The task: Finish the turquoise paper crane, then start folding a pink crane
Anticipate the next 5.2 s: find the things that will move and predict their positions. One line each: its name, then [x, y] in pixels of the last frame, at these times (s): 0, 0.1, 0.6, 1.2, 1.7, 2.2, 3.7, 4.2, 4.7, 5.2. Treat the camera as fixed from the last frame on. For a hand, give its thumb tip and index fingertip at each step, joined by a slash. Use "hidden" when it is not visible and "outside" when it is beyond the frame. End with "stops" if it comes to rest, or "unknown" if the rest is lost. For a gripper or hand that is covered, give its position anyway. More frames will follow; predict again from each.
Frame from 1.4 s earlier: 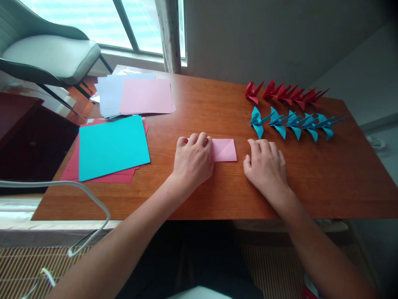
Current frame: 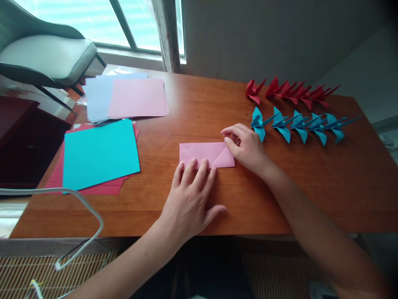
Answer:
creased pink origami paper: [207, 155] [207, 155] [209, 154] [218, 140] [210, 136] [211, 144] [212, 136] [218, 126] [216, 127] [215, 133]
left hand: [225, 205]/[215, 169] [227, 206]/[215, 169] [223, 202]/[218, 166] [207, 128]/[209, 129] [207, 128]/[221, 138] [219, 139]/[216, 132] [204, 136]/[203, 133] [190, 118]/[197, 109] [209, 136]/[203, 135] [205, 132]/[196, 120]
right hand: [227, 139]/[221, 137] [225, 137]/[220, 138] [224, 147]/[224, 148] [227, 149]/[226, 152] [221, 155]/[231, 157] [223, 151]/[219, 143] [231, 151]/[226, 140] [239, 130]/[240, 140] [238, 133]/[238, 138] [232, 137]/[242, 113]

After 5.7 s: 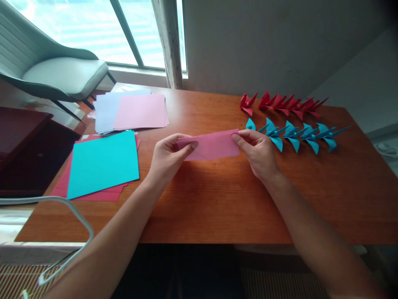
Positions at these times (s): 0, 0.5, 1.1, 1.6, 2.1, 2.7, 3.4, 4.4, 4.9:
right hand: [231, 137]/[231, 137] [232, 137]/[232, 135] [234, 135]/[232, 137] [232, 137]/[232, 136] [233, 136]/[232, 135] [234, 136]/[232, 135] [236, 135]/[236, 133] [237, 135]/[238, 134] [238, 136]/[238, 136]

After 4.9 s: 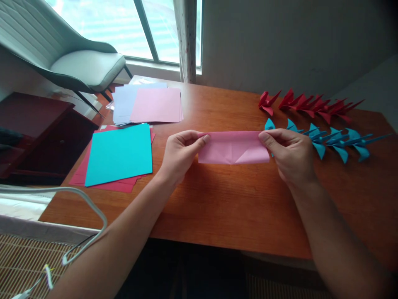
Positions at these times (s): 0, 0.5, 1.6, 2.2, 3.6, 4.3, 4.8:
creased pink origami paper: [233, 148] [231, 150] [231, 146] [230, 146] [222, 157] [221, 163] [220, 163]
left hand: [212, 138]/[208, 140] [213, 139]/[207, 140] [210, 137]/[208, 136] [209, 135]/[204, 136] [206, 146]/[204, 149] [203, 153]/[210, 148] [209, 152]/[215, 157]
right hand: [259, 136]/[259, 136] [257, 137]/[258, 137] [259, 136]/[262, 133] [258, 137]/[259, 135] [241, 150]/[243, 151] [240, 154]/[241, 150] [233, 155]/[231, 157]

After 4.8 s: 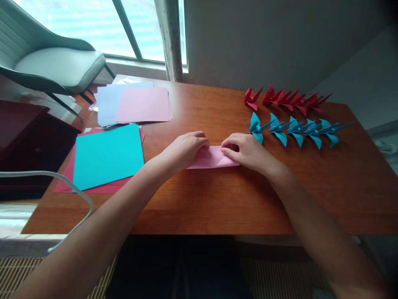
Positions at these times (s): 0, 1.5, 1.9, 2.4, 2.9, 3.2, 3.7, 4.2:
left hand: [200, 148]/[206, 153] [210, 157]/[207, 152] [209, 152]/[207, 152] [209, 158]/[208, 152] [211, 162]/[207, 152] [210, 162]/[208, 152] [208, 160]/[208, 152] [212, 157]/[208, 153]
right hand: [223, 149]/[221, 151] [214, 159]/[223, 150] [213, 164]/[223, 150] [213, 167]/[223, 149] [213, 167]/[222, 149] [219, 167]/[223, 151] [239, 166]/[227, 156] [220, 152]/[223, 150]

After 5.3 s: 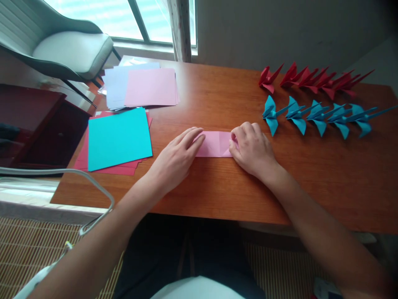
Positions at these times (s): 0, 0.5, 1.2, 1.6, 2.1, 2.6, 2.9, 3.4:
creased pink origami paper: [219, 145] [216, 142] [217, 142] [220, 139] [226, 116] [229, 113] [229, 114] [231, 109]
left hand: [186, 156]/[208, 138] [232, 185]/[226, 155] [202, 182]/[191, 145] [198, 159]/[198, 138] [214, 109]/[208, 116] [210, 94]/[206, 102] [210, 95]/[206, 102] [225, 102]/[217, 112]
right hand: [232, 140]/[232, 140] [229, 163]/[217, 145] [222, 157]/[225, 145] [220, 142]/[225, 133] [234, 115]/[235, 117] [234, 113]/[238, 117] [235, 114]/[237, 117] [252, 100]/[241, 113]

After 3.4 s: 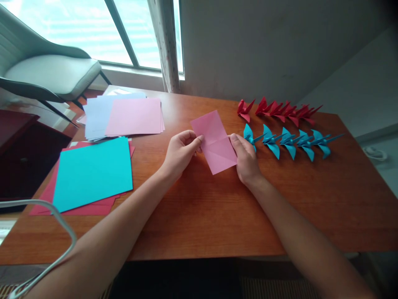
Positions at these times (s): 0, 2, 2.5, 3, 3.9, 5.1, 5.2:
left hand: [208, 137]/[202, 145] [199, 129]/[198, 143] unknown
right hand: [232, 135]/[224, 144] [234, 134]/[233, 144] [234, 133]/[234, 146] [232, 138]/[234, 143] [229, 138]/[229, 138] [230, 146]/[229, 140] [229, 145]/[228, 141]

